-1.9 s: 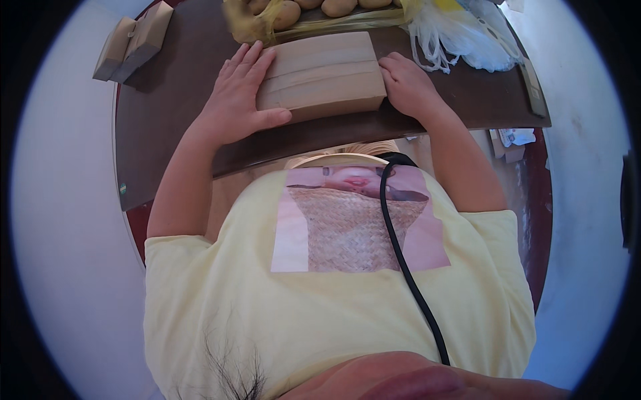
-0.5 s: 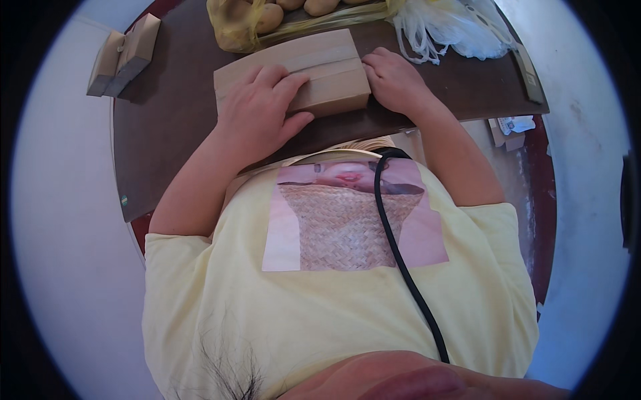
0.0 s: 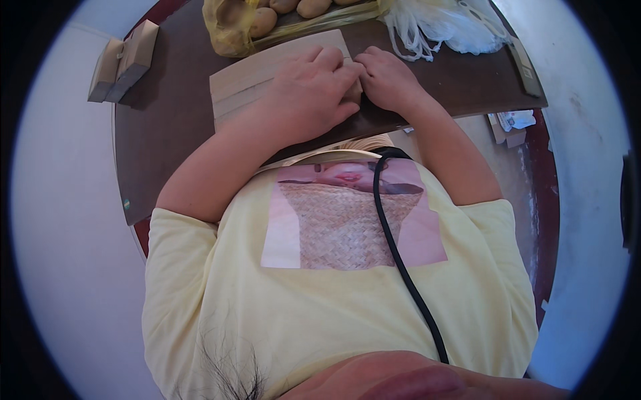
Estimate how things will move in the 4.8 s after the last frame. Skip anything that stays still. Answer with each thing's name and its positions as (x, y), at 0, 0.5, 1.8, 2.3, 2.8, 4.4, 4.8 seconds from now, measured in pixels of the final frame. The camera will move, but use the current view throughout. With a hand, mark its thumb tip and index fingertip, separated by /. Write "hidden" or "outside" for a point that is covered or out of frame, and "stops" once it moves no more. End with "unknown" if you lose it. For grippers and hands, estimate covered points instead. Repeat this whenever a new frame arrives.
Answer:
taped cardboard box: (285, 83) (285, 83) (285, 83) (285, 83) (285, 83) (301, 65) (282, 67)
left hand: (349, 106)/(360, 67) (261, 129)/(236, 83) (344, 99)/(339, 39) (248, 135)/(224, 90) (265, 138)/(252, 99) (331, 99)/outside (299, 117)/(289, 21)
right hand: (354, 69)/(356, 71) (357, 68)/(358, 70) (350, 67)/(353, 69) (358, 70)/(358, 70) (363, 75)/(360, 70) (348, 15)/(334, 32) (325, 18)/(321, 22)

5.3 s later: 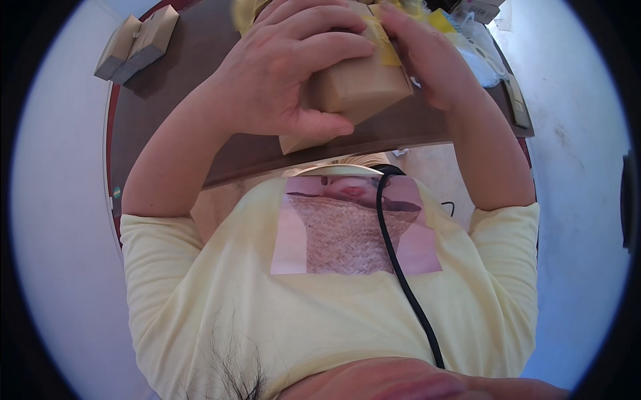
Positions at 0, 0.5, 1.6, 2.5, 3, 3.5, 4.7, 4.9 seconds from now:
taped cardboard box: (347, 75) (341, 76) (301, 81) (226, 138) (270, 119) (299, 113) stops
left hand: (346, 127)/(372, 48) (338, 128)/(355, 47) (298, 114)/(302, 35) (191, 190)/(158, 152) (240, 163)/(201, 124) (242, 137)/(223, 116) (233, 139)/(219, 114) (228, 141)/(218, 116)
right hand: (379, 20)/(364, 28) (357, 16)/(348, 34) outside (281, 173)/(245, 89) (323, 133)/(287, 74) (370, 87)/(329, 42) (398, 44)/(365, 36) (399, 39)/(366, 35)

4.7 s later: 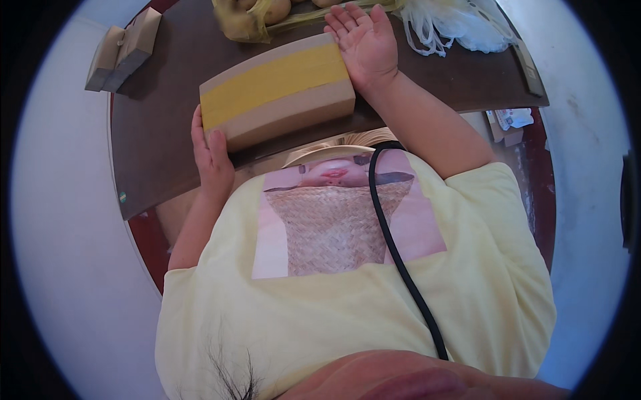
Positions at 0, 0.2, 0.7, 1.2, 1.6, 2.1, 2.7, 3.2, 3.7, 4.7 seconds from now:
taped cardboard box: (278, 91) (275, 93) (278, 92) (276, 93) (275, 91) (310, 41) (210, 56) (211, 54) (225, 49) (230, 57)
left hand: (216, 131)/(202, 108) (210, 133)/(201, 110) (211, 131)/(199, 109) (211, 133)/(199, 111) (225, 123)/(213, 102) (281, 89)/(289, 75) (234, 83)/(218, 12) (230, 73)/(230, 8) (237, 75)/(235, 6) (203, 75)/(197, 26)
right hand: (377, 9)/(342, 6) (378, 4)/(345, 6) (393, 0)/outside (347, 79)/(343, 27) (352, 110)/(350, 57) (360, 47)/outside (275, 55)/(240, 1) (269, 47)/outside outside (298, 62)/(271, 17)

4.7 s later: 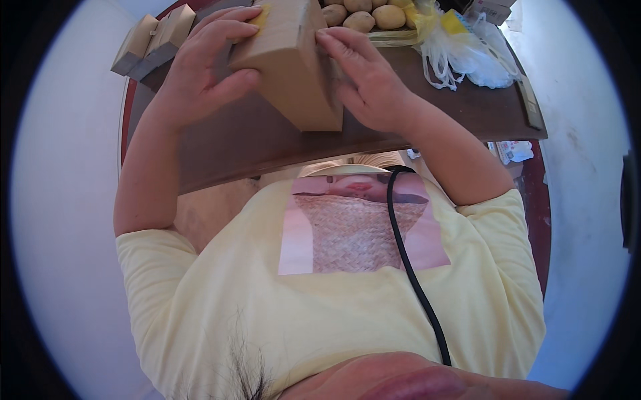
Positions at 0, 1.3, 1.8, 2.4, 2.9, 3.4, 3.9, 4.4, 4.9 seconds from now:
taped cardboard box: (290, 64) (316, 99) stops
left hand: (251, 75)/(254, 29) (272, 134)/(279, 105) (275, 135)/(281, 105) (316, 148)/(320, 94) (305, 144)/(311, 95) (270, 139)/(267, 103) (263, 134)/(262, 96) (316, 137)/(324, 84) (325, 136)/(339, 82)
right hand: (333, 81)/(319, 37) (379, 119)/(362, 87) (380, 119)/(365, 89) (380, 119)/(365, 88) (377, 121)/(361, 88) (375, 120)/(362, 89) (368, 117)/(355, 87) (367, 117)/(354, 85) (375, 121)/(365, 82)

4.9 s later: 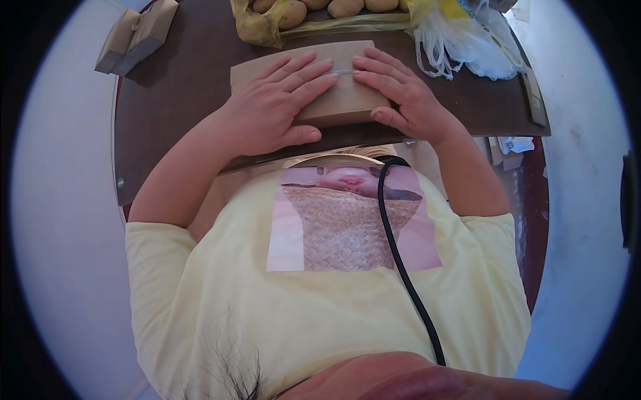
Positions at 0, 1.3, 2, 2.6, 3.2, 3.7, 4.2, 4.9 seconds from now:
left hand: (315, 132)/(329, 75) (337, 121)/(362, 66) (321, 124)/(339, 59) (290, 131)/(303, 50) (232, 105)/(210, 54) (278, 133)/(257, 59) (258, 139)/(231, 90) (251, 135)/(235, 109)
right hand: (368, 115)/(357, 74) (374, 115)/(373, 81) (379, 104)/(374, 77) (369, 109)/(360, 86) (378, 60)/(383, 46) (310, 130)/(310, 56) (282, 151)/(262, 95) (364, 137)/(373, 86)

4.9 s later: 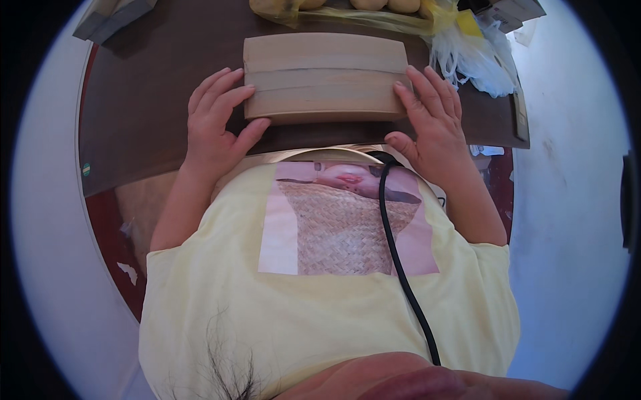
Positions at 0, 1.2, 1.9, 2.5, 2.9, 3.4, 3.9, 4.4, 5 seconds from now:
left hand: (261, 119)/(250, 88) (251, 119)/(251, 88) (253, 122)/(253, 88) (256, 122)/(258, 89) (250, 125)/(250, 90) (249, 121)/(246, 89) (257, 120)/(250, 84) (360, 107)/(407, 46) (363, 105)/(402, 59)
right hand: (383, 135)/(398, 87) (395, 103)/(407, 58) (381, 106)/(390, 63) (300, 136)/(278, 80) (393, 134)/(395, 81) (389, 105)/(392, 57) (411, 111)/(416, 63) (383, 126)/(395, 71) (366, 128)/(380, 79)

